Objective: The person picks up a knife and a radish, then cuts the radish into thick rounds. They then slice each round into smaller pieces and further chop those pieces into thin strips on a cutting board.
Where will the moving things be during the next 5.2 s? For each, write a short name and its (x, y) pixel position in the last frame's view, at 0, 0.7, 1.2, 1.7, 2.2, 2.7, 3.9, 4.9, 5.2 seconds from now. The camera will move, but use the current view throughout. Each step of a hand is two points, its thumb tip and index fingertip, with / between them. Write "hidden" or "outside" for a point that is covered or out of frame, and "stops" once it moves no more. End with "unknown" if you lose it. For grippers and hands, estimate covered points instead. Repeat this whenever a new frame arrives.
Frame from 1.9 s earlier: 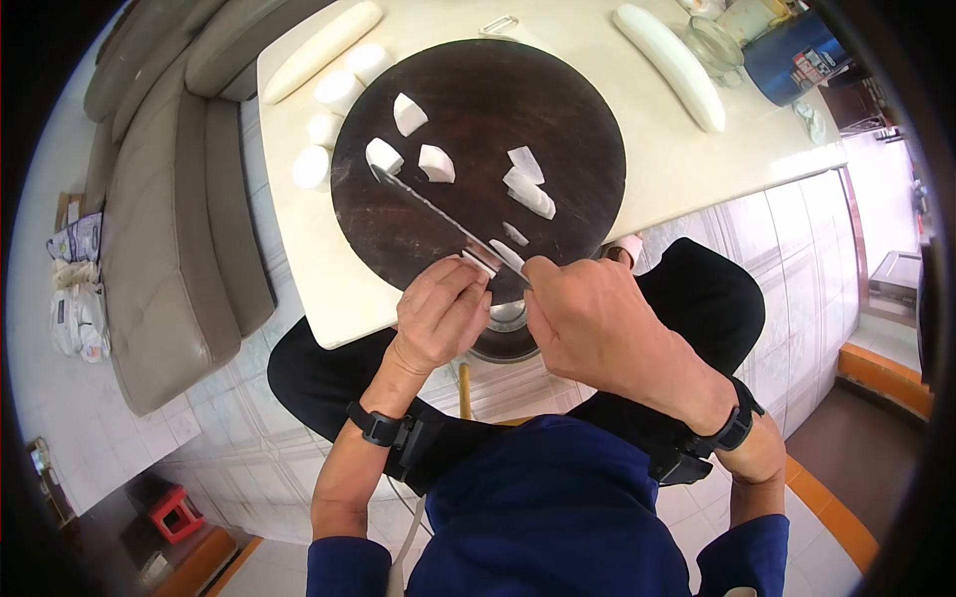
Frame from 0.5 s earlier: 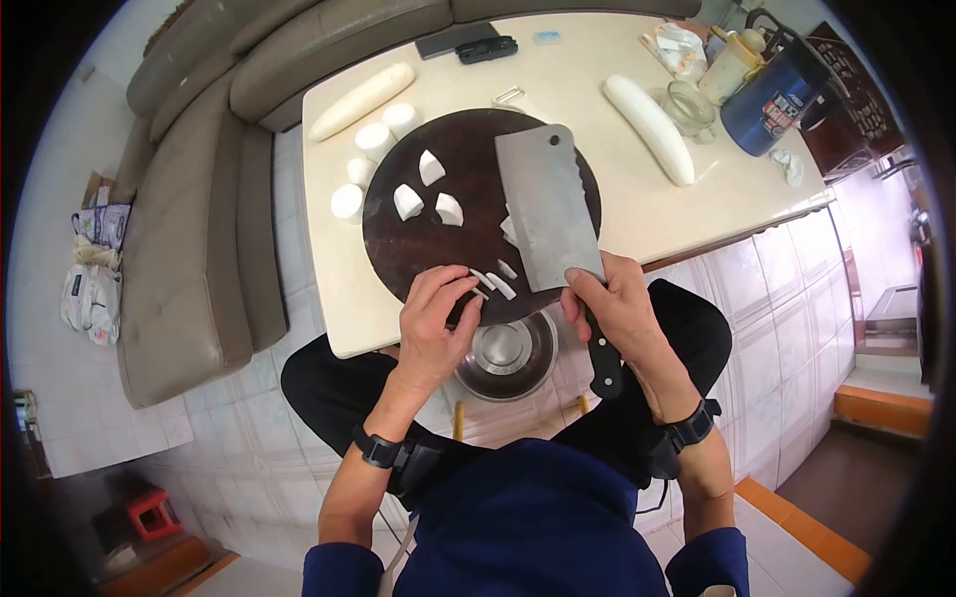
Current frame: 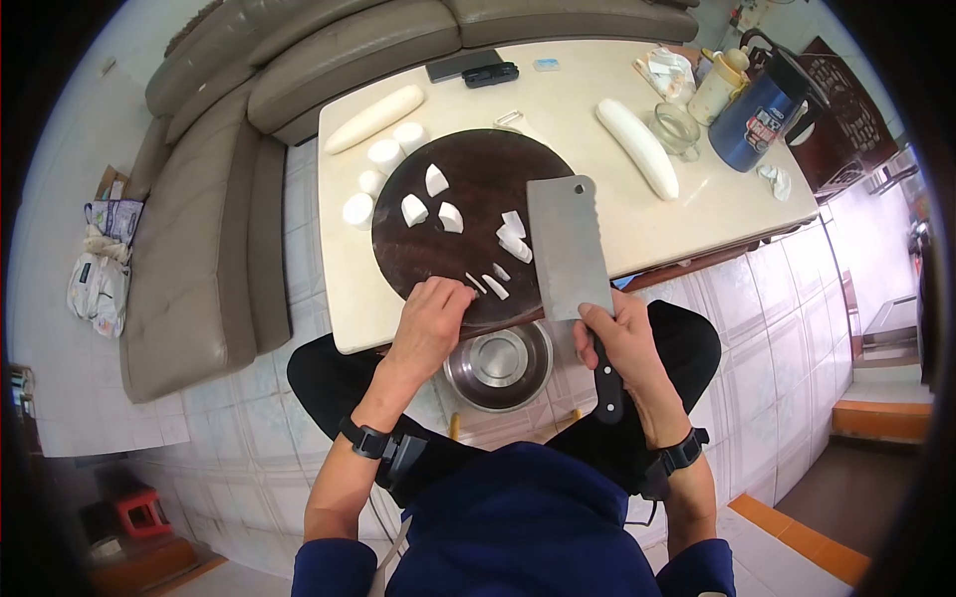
steel cleaver with black handle: (569, 251) (547, 294) (526, 298) (521, 298) (513, 303) (497, 318) (489, 239) (546, 261) (536, 287)
small white radish slice: (472, 293) (445, 291) (484, 292) (486, 296) (484, 297) (482, 298) hidden (484, 294) (484, 296)
left hand: (465, 305)/(470, 295) (447, 290)/(451, 278) (475, 283)/(473, 274) (474, 308)/(482, 293) (474, 315)/(480, 298) (472, 323)/(474, 307) (454, 270)/(477, 259) (468, 289)/(474, 274) (472, 319)/(480, 300)
right hand: (586, 304)/(577, 318) (577, 337)/(586, 339) (566, 343)/(577, 348) (567, 347)/(580, 350) (562, 358)/(577, 361) (567, 389)/(567, 376) (527, 297)/(531, 318) (580, 320)/(581, 335) (574, 349)/(589, 358)

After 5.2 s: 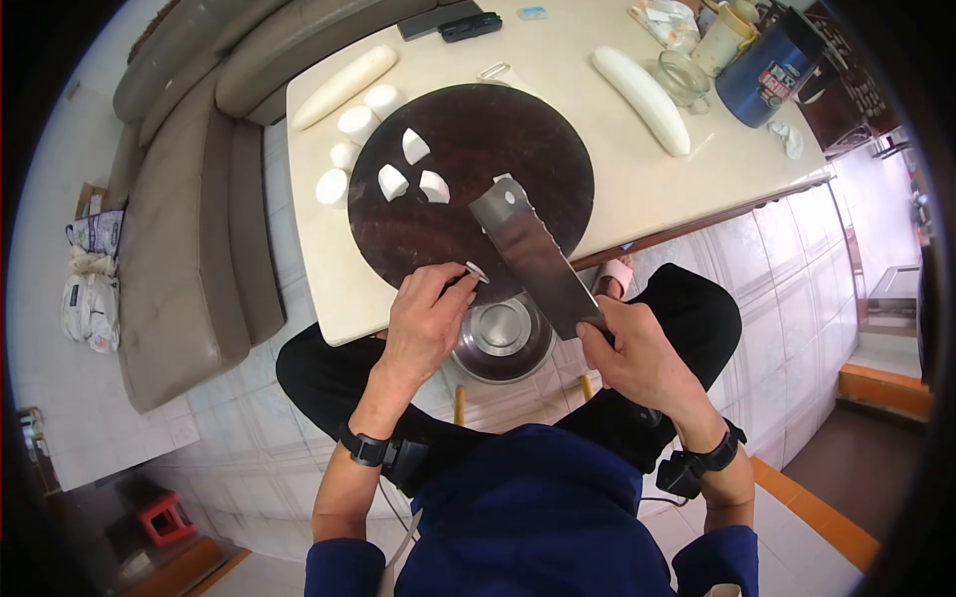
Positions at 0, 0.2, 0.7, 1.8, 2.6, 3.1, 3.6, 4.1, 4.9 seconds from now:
steel cleaver with black handle: (535, 260) (529, 271) (524, 274) (519, 296) (515, 297) (464, 283) (507, 276) (514, 286) (503, 260)
right hand: (581, 329)/(598, 338) (579, 337)/(598, 343) (574, 341)/(592, 346) (567, 357)/(581, 359) (559, 367)/(572, 368) (537, 362)/(536, 345) (569, 345)/(581, 346) (576, 341)/(591, 343) (566, 330)/(576, 328)

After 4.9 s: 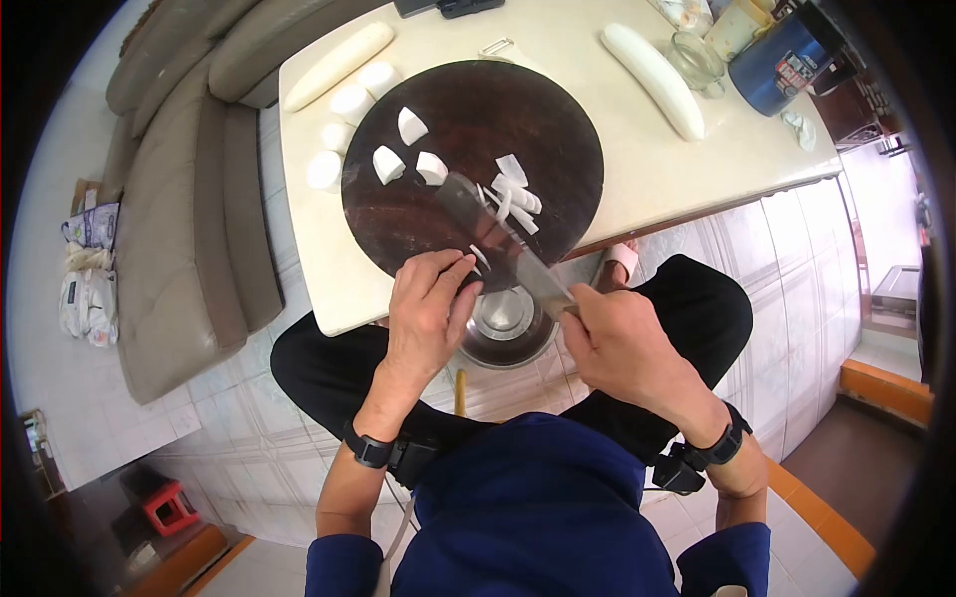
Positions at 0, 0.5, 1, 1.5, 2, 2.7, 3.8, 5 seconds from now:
steel cleaver with black handle: (505, 248) (557, 252) (599, 275) (604, 279) (612, 279) (542, 265) (455, 263) (472, 241)
thin white radish slice: (481, 194) (481, 194) (481, 194) (481, 194) (480, 204) (481, 268) stops
left hand: (471, 286)/(472, 261) (475, 259)/(475, 252) (487, 324)/(487, 318) (475, 268)/(483, 252) (480, 220)/(472, 190) (488, 284)/(473, 259) (480, 313)/(481, 284) (476, 313)/(480, 280)
right hand: (571, 324)/(582, 322) (599, 327)/(601, 340) (633, 351)/(627, 365) (636, 359)/(633, 374) (638, 357)/(635, 371) (590, 343)/(606, 352) (534, 338)/(539, 324) (533, 318)/(541, 315)

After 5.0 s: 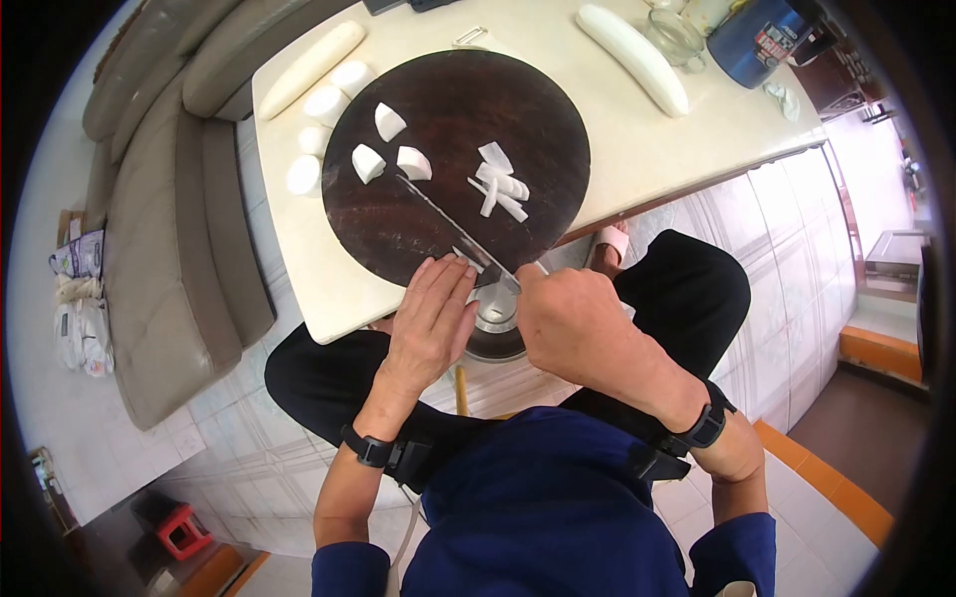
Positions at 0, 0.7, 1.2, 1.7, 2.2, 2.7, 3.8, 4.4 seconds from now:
steel cleaver with black handle: (460, 233) (436, 260) (523, 222) (552, 256) (527, 304) (559, 289) (576, 286) (579, 285)
thin white radish slice: (468, 260) (467, 258) (483, 269) (472, 290) (462, 310) (476, 336) (469, 317) (475, 319)
left hand: (471, 307)/(472, 272) (471, 308)/(471, 273) (477, 295)/(482, 257) (463, 296)/(462, 288) (446, 299)/(458, 284) (454, 313)/(477, 299) (474, 323)/(475, 288) (476, 324)/(477, 290)
right hand: (529, 307)/(537, 303) (516, 324)/(523, 316) (580, 301)/(589, 309) (597, 339)/(608, 344) (580, 377)/(587, 392) (595, 363)/(594, 380) (611, 363)/(609, 379) (612, 363)/(609, 381)

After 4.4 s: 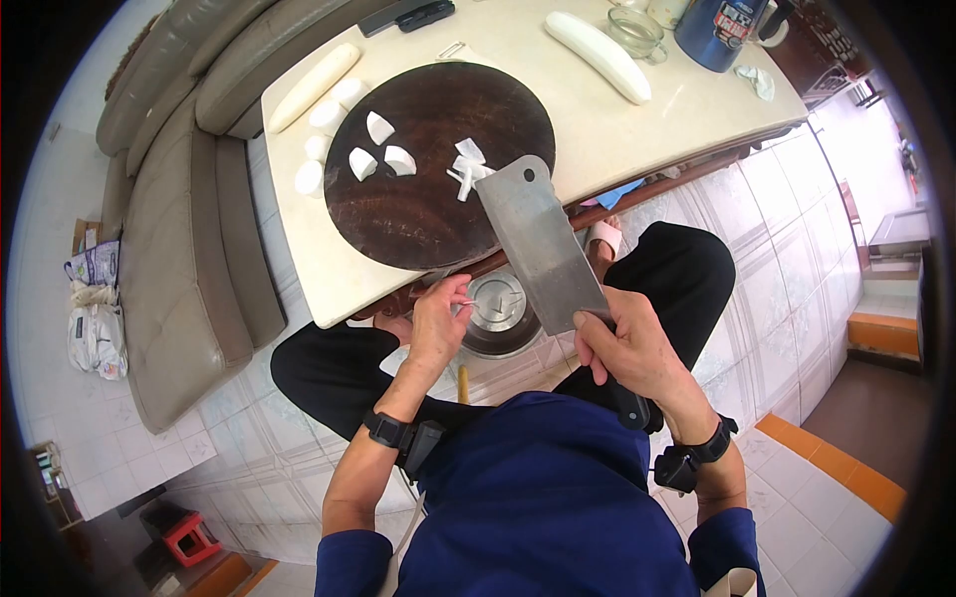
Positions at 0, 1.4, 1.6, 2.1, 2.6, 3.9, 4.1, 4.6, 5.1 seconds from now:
steel cleaver with black handle: (541, 246) (559, 218) (556, 218) (461, 208) (453, 244) (420, 228) (413, 226) (496, 195) (508, 240)
narrow white radish slice: (465, 185) (458, 182) (454, 200) (444, 226) (446, 226) (444, 230) (439, 227) (446, 235) (464, 253)
left hand: (466, 309)/(466, 276) (458, 195)/(449, 183) (446, 209)/(444, 198) (446, 266)/(448, 232) (451, 272)/(444, 245) (455, 276)/(445, 245) (453, 275)/(445, 244) (438, 243)/(441, 223) (450, 252)/(467, 237)
right hand: (578, 317)/(580, 338) (600, 293)/(599, 311) (598, 292)/(599, 309) (538, 267)/(553, 265) (548, 287)/(546, 273) (509, 264)/(510, 252) (494, 263)/(502, 254) (539, 259)/(547, 282) (557, 293)/(559, 317)

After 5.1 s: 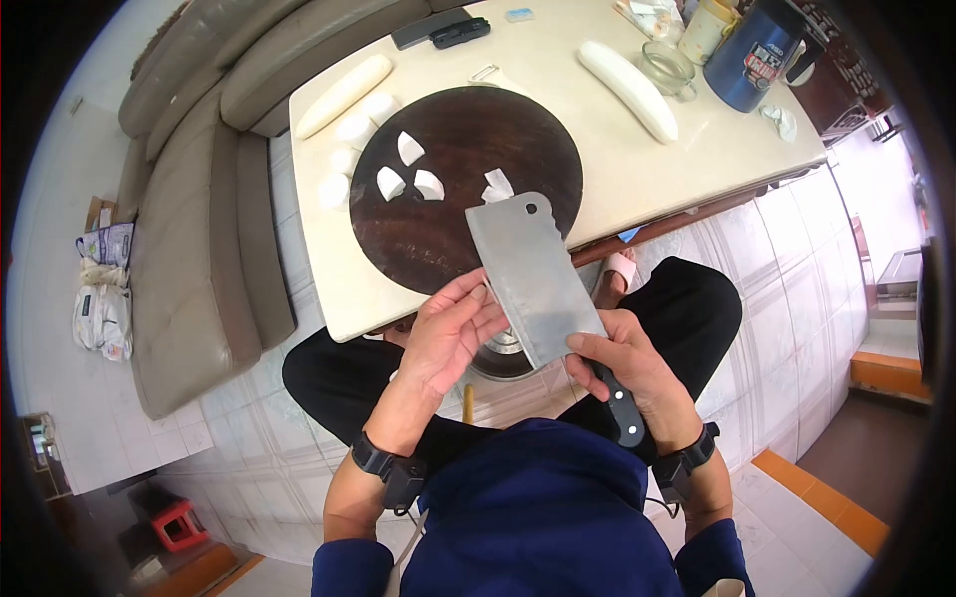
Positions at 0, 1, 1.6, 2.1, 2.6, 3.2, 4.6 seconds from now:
steel cleaver with black handle: (533, 281) (590, 275) (574, 274) (483, 265) (459, 287) (458, 287) (561, 254)
thin white radish strip: (487, 213) (487, 213) (464, 257) (457, 275) (458, 276) (459, 277) (462, 243)
left hand: (475, 284)/(491, 270) (486, 243)/(479, 229) (443, 266)/(446, 256) (448, 303)/(449, 279) (452, 308)/(446, 292) (452, 314)/(448, 296) (450, 240)/(446, 233)
right hand: (575, 337)/(575, 359) (614, 343)/(613, 364) (602, 346)/(603, 366) (552, 313)/(561, 310) (559, 321)/(553, 307) (561, 319)/(555, 304) (595, 328)/(596, 350)

